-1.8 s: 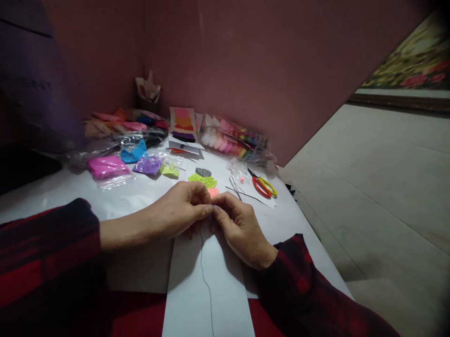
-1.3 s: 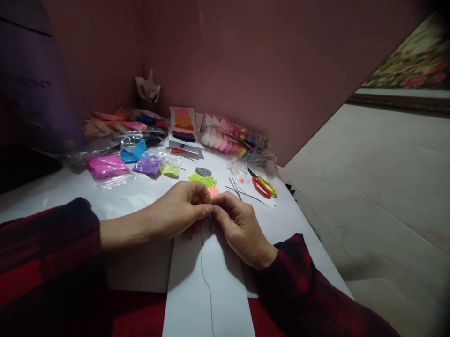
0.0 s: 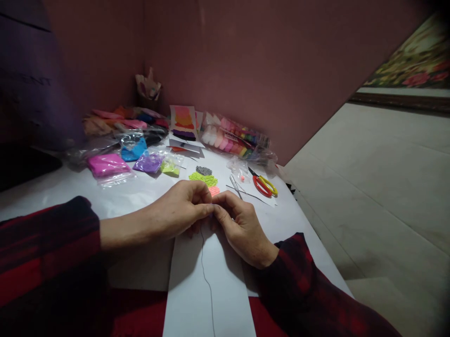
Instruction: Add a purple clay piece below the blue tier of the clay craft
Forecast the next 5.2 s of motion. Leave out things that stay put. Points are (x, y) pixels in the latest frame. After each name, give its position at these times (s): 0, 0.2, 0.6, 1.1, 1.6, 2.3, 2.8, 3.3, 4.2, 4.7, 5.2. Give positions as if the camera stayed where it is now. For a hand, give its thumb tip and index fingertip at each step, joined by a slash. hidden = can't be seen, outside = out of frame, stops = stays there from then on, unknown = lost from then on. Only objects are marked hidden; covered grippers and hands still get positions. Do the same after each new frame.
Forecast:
left hand: (215, 207)/(211, 207) (214, 208)/(209, 208) (215, 207)/(210, 208) (215, 206)/(210, 207) (217, 206)/(212, 207) (218, 203)/(213, 204) (222, 201)/(215, 203) (220, 214)/(217, 203) (220, 198)/(215, 201) stops
right hand: (213, 207)/(208, 209) (212, 207)/(208, 209) (213, 206)/(209, 209) (213, 206)/(209, 209) (214, 204)/(206, 207) (214, 202)/(210, 205) (217, 199)/(214, 202) (217, 200)/(215, 198) (217, 198)/(211, 199) (217, 199)/(209, 201) (216, 199)/(208, 201)

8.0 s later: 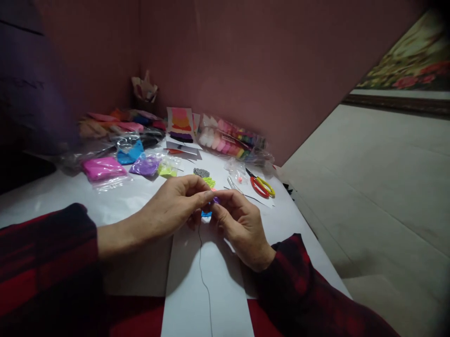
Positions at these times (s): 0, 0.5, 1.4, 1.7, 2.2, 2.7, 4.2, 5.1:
left hand: (219, 192)/(212, 197) (217, 191)/(208, 209) (223, 208)/(216, 212) (215, 200)/(215, 204) (222, 199)/(217, 199) (223, 197)/(214, 196) (218, 197)/(220, 197) (221, 190)/(217, 201)
right hand: (212, 205)/(210, 198) (212, 207)/(219, 200) (217, 209)/(213, 205) (213, 208)/(208, 197) (215, 204)/(212, 199) (217, 206)/(213, 199) (221, 198)/(221, 203) (216, 203)/(217, 200)

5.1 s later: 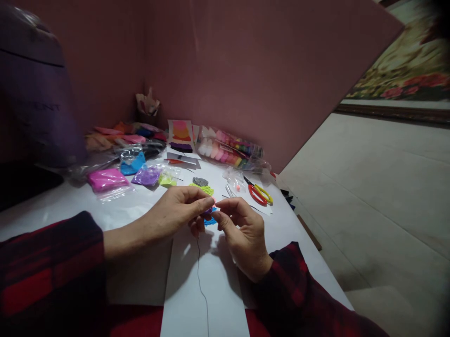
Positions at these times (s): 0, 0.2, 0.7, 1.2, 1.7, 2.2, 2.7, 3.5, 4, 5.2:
left hand: (218, 199)/(214, 209) (218, 200)/(214, 209) (215, 203)/(214, 210) (214, 205)/(215, 211) (215, 206)/(214, 213) (214, 208)/(213, 216) (213, 209)/(212, 218) (212, 212)/(209, 222) (211, 213)/(207, 223) (218, 209)/(206, 223)
right hand: (214, 211)/(215, 208) (216, 211)/(215, 210) (215, 213)/(212, 213) (211, 215)/(209, 213) (210, 217)/(209, 214) (209, 216)/(208, 216) (209, 217)/(209, 217) (208, 220)/(209, 222) stops

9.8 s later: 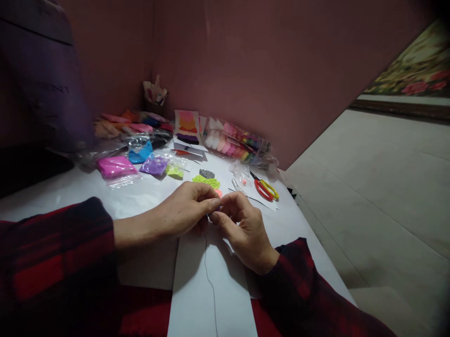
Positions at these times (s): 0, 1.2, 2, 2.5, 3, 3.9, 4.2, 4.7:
right hand: (214, 213)/(218, 207) (213, 214)/(216, 209) (213, 215)/(216, 211) (212, 216)/(215, 213) (212, 216)/(215, 213) stops

